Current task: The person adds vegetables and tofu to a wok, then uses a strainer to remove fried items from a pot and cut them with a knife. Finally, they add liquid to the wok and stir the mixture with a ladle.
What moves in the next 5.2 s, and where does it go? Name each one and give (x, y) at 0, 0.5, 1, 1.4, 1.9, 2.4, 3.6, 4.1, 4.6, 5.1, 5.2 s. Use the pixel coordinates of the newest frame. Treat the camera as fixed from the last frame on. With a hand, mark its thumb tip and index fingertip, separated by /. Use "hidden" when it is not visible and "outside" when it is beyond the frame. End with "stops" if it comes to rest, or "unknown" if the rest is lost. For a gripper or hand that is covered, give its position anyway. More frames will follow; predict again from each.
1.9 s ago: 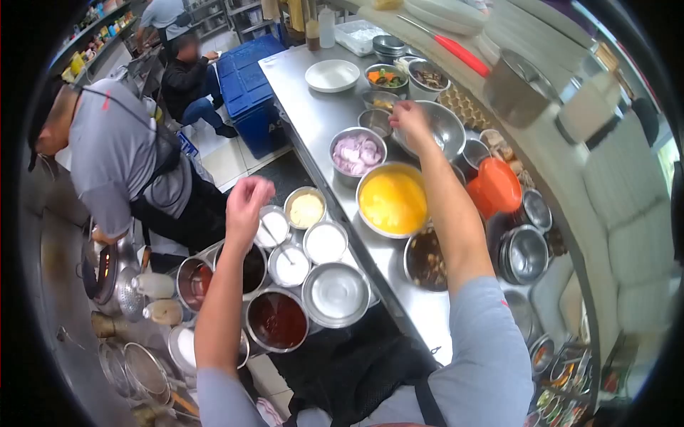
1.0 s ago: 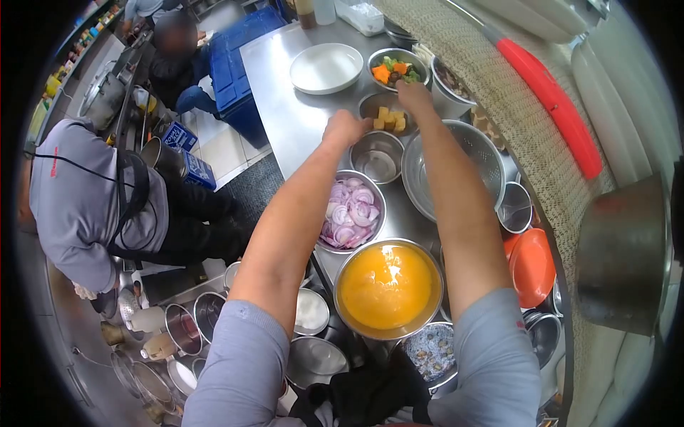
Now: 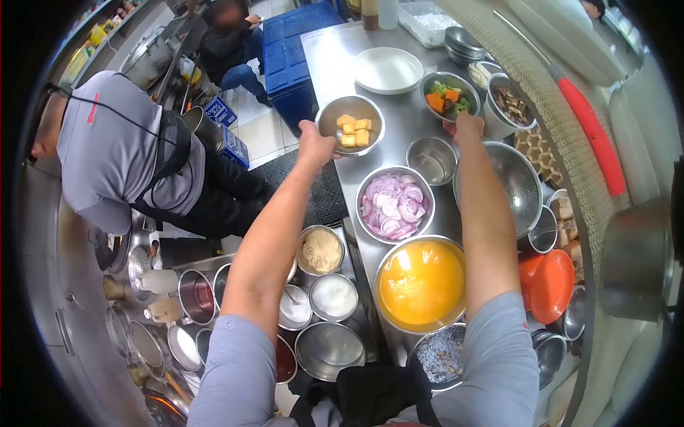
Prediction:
steel tofu bowl: (351, 125) (183, 317) outside outside outside outside outside outside outside (547, 404) (547, 404)
steel vegetable bowl: (450, 97) (362, 107) (185, 409) outside outside outside outside outside outside (543, 405) (543, 405)
fried tofu cubes: (354, 130) (213, 289) outside outside outside outside outside stops
broccoli, carrot and mushroom pieces: (448, 100) (364, 108) (187, 404) outside (172, 425) (183, 426) stops
left hand: (331, 139)/(316, 129) (195, 320)/(183, 298) outside outside outside outside outside outside (521, 424)/(521, 417) outside/(519, 415) outside
right hand: (459, 113)/(463, 113) (397, 113)/(397, 110) (189, 415)/(184, 410) outside outside/(162, 426) (142, 421)/(139, 422) outside outside outside outside outside

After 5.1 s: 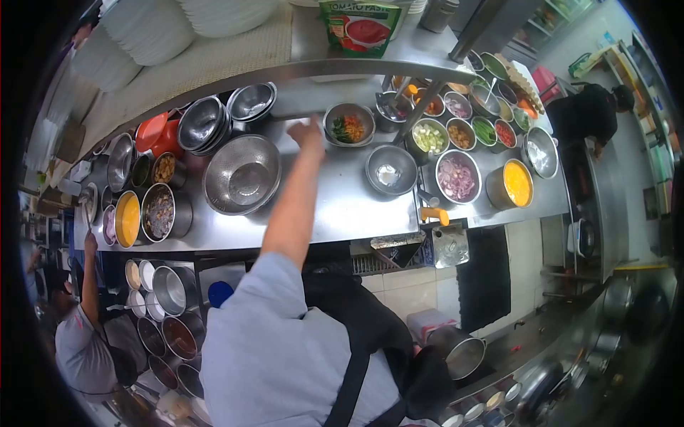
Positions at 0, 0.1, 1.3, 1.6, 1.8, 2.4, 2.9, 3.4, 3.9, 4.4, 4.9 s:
white towel with pink stripes: (335, 403) (335, 403) (335, 403) (335, 403) (335, 403) (335, 403) (335, 403) (335, 403) (345, 402) (322, 401) (333, 416)
left hand: (318, 122)/(303, 123) (341, 135)/(321, 141) (241, 91)/(238, 83) (253, 91)/(246, 83) (257, 87)/(257, 80) (395, 266)/(398, 267) (365, 400)/(371, 398) (356, 404)/(367, 403) (359, 408)/(356, 411) (332, 416)/(325, 417) (337, 422)/(331, 425)
right hand: (413, 303)/(412, 306) (415, 299)/(414, 301) (388, 254)/(390, 259) (383, 278)/(384, 283) (379, 329)/(377, 333) (333, 365)/(329, 363) (303, 388)/(302, 384) (288, 394)/(286, 390) (354, 405)/(347, 401) (332, 417)/(330, 411) (341, 421)/(333, 416)

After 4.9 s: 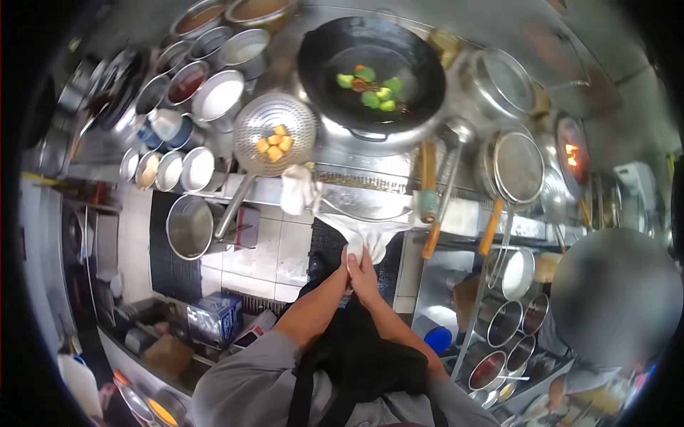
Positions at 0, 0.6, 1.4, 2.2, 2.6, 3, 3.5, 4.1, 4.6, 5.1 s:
white towel with pink stripes: (363, 235) (344, 244) (362, 228) stops
wire spider strainer with wooden handle: (517, 167) (517, 167) (517, 167) (519, 155) (500, 89) (496, 87) (506, 102) (521, 110) (530, 128) (543, 145)
fine mesh strainer with metal handle: (519, 169) (519, 169) (519, 170) (536, 161) (524, 168) (511, 168) (523, 179) (529, 178) (534, 190) (540, 175)
golden fried piece: hidden hidden hidden hidden hidden hidden hidden hidden (559, 183) (571, 176)
left hand: (360, 231)/(371, 231) (320, 271)/(318, 270) (333, 246)/(333, 238) (502, 224)/(495, 221) (480, 197)/(472, 191) (473, 197)/(466, 193) (468, 201)/(461, 194) (473, 201)/(464, 195) (472, 200)/(464, 190) (488, 217)/(481, 214)
right hand: (352, 255)/(363, 245) (340, 277)/(339, 267) (509, 265)/(519, 260) (527, 263)/(525, 254) (549, 260)/(549, 252) (536, 253)/(528, 250) (535, 259)/(527, 255) (530, 267)/(525, 262) (540, 276)/(532, 270) (552, 272)/(545, 265)

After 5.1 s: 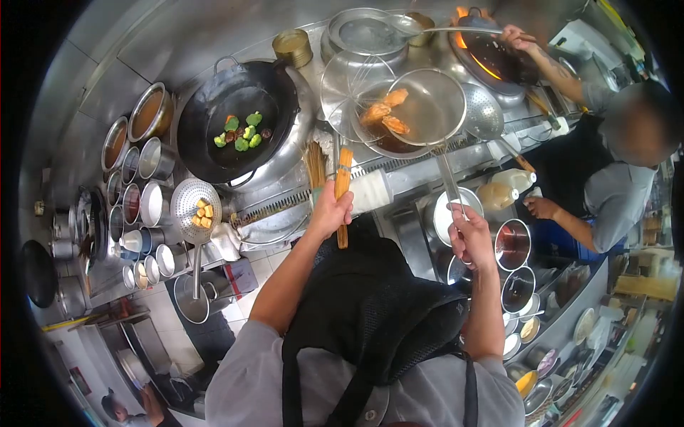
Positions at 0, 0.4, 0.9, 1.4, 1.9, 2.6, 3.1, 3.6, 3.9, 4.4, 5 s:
wire spider strainer with wooden handle: (360, 94) (339, 96) (350, 93) (374, 102) (392, 107) (393, 112) stops
fine mesh strainer with metal handle: (424, 107) (439, 116) (427, 103) (400, 112) (406, 114) hidden hidden hidden hidden (405, 113) (405, 113)
knife with yellow-orange handle: hidden hidden hidden hidden hidden outside outside outside outside (228, 379) (443, 199)
golden fried piece: (376, 112) (365, 111) (382, 105) (402, 114) (415, 116) stops
left hand: (353, 193)/(346, 194) (343, 196)/(337, 196) (346, 204)/(343, 201) (363, 200)/(360, 197) (386, 202)/(378, 197) (276, 312)/(270, 308) outside outside outside outside (343, 243)/(340, 234)
right hand: (458, 212)/(449, 208) (464, 213)/(458, 210) (438, 213)/(441, 205) (416, 205)/(407, 202) (410, 211)/(409, 209) (274, 281)/(261, 270) (256, 423)/(247, 419) outside outside (255, 386)/(257, 376) (454, 218)/(455, 194)

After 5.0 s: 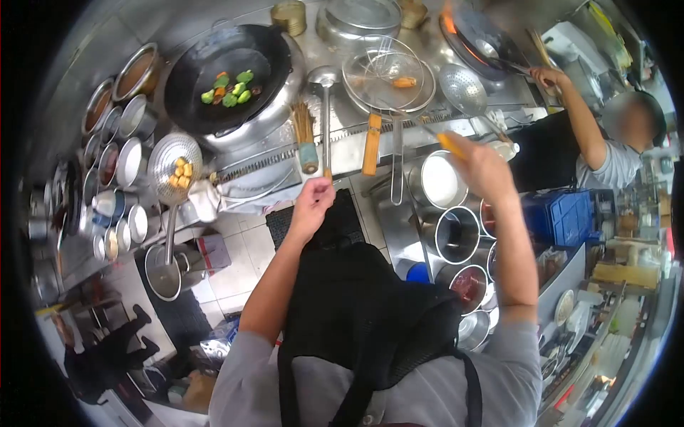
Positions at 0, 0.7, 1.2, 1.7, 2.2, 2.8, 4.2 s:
knife with yellow-orange handle: (440, 139) (432, 82) (430, 78) (415, 70) (409, 70) (402, 65) (408, 78)
golden fried piece: (404, 82) (397, 84) (387, 86) stops
left hand: (332, 191)/(329, 183) (378, 133)/(373, 132) (357, 132)/(352, 131) stops
right hand: (451, 157)/(451, 135) (445, 92)/(444, 85) (444, 89)/(441, 79) (432, 77)/(427, 71) (426, 75)/(422, 74) (417, 66)/(416, 71) (424, 86)/(417, 81)

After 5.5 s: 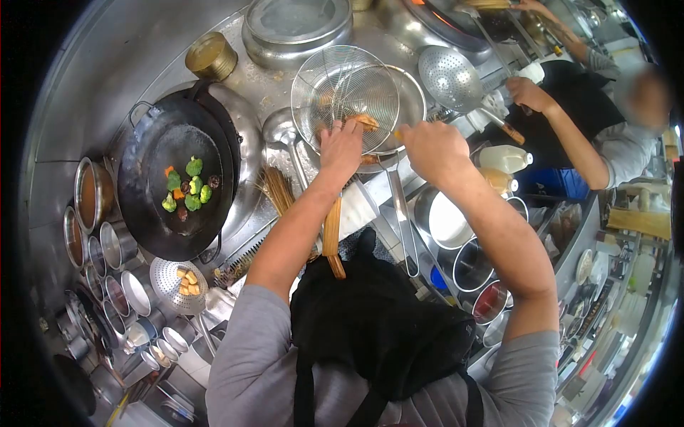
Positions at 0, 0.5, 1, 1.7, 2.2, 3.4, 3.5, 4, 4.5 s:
knife with yellow-orange handle: (394, 133) (398, 130) (400, 138) (402, 142) (403, 144) (402, 149) (402, 152) (406, 135) (412, 136)
left hand: (356, 147)/(358, 130) (351, 145)/(359, 127) (345, 142)/(355, 131) stops
right hand: (418, 147)/(419, 147) (422, 143)/(422, 141) (424, 153)/(416, 142) (418, 167)/(417, 156) (416, 163)/(418, 161) (409, 176)/(410, 166) (413, 174)/(414, 166) (428, 149)/(425, 145) (439, 150)/(434, 148)

